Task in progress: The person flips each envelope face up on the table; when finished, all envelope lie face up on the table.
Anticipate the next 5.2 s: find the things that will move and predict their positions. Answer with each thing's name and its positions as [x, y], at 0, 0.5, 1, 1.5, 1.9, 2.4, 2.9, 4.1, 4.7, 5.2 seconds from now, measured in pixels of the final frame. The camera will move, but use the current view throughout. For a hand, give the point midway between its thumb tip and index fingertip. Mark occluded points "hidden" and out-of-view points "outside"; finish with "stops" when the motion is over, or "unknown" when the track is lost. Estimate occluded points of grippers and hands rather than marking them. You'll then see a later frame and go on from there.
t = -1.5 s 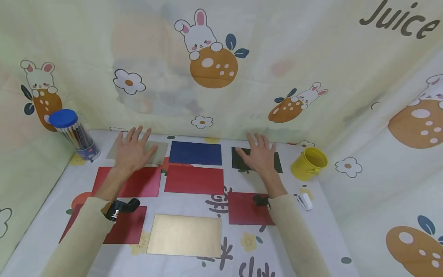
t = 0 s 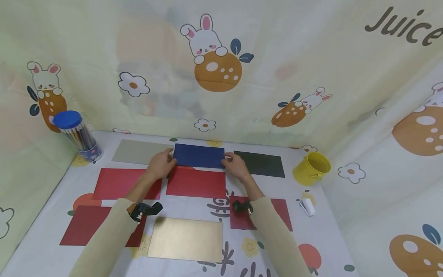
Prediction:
right hand: [230, 157] [235, 155] [237, 154] [241, 151] [241, 152] [238, 152] [238, 156] [234, 161] [234, 162] [239, 159]

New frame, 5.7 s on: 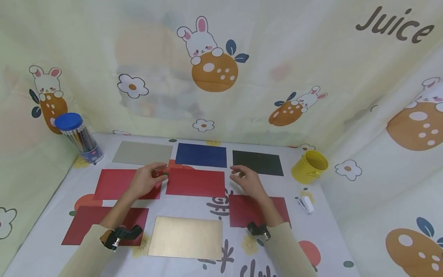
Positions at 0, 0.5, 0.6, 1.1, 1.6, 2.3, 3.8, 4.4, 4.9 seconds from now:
bright red envelope: [196, 182] [196, 182] [196, 182] [196, 183] [196, 182] [198, 178] [198, 179] [198, 175] [199, 172]
left hand: [176, 171] [178, 179] [178, 180] [179, 181] [178, 179] [177, 173] stops
right hand: [238, 170] [234, 179] [234, 180] [231, 182] [232, 179] [237, 172] [236, 175] stops

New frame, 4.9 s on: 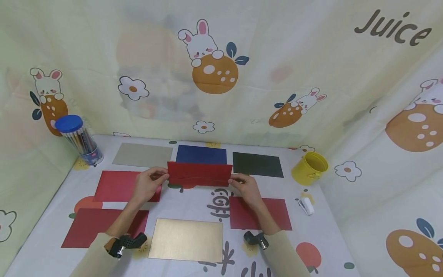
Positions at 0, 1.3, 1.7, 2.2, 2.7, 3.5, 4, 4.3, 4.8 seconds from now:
bright red envelope: [199, 174] [199, 180] [198, 184] stops
left hand: [177, 173] [181, 177] [181, 181] [180, 183] [176, 176] [128, 161] stops
right hand: [235, 177] [234, 184] [232, 186] [231, 186] [227, 181] [187, 164] [179, 164] stops

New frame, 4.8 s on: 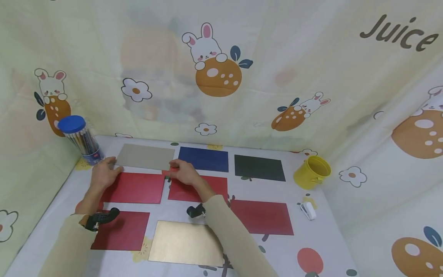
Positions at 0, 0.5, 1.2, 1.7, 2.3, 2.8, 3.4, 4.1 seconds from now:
gray envelope: [145, 157] [146, 158] [144, 150] [146, 147] [145, 156] [146, 156] [146, 156] [144, 160]
left hand: [130, 162] [125, 157] [124, 153] [124, 150] [125, 148] [134, 156] [133, 158] [131, 162]
right hand: [178, 167] [180, 164] [183, 157] [185, 153] [187, 151] [186, 153] [183, 156] [181, 162]

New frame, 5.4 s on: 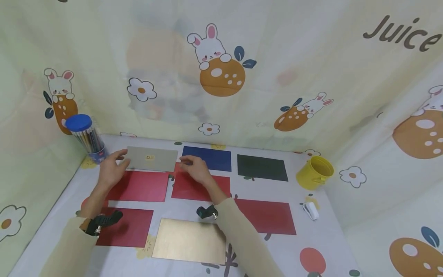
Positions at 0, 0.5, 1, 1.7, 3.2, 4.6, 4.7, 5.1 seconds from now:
left hand: [138, 154] [157, 158] [185, 164] [232, 166] [244, 169] [248, 172] [247, 172] [243, 170]
right hand: [189, 161] [201, 164] [225, 166] [282, 166] [286, 171] [288, 171] [288, 171] [290, 168]

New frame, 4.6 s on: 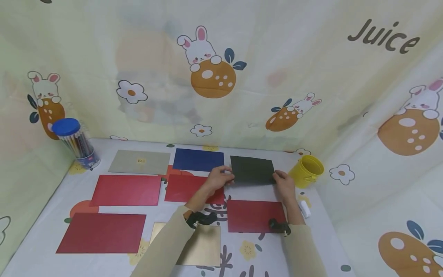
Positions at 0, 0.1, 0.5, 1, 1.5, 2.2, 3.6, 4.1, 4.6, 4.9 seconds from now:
left hand: [240, 173] [240, 173] [236, 171] [234, 166] [233, 162] [234, 169] [235, 174] [234, 172] [221, 167] [212, 171]
right hand: [280, 171] [281, 170] [282, 168] [286, 165] [285, 165] [283, 171] [280, 179] [280, 177] [269, 172] [256, 174]

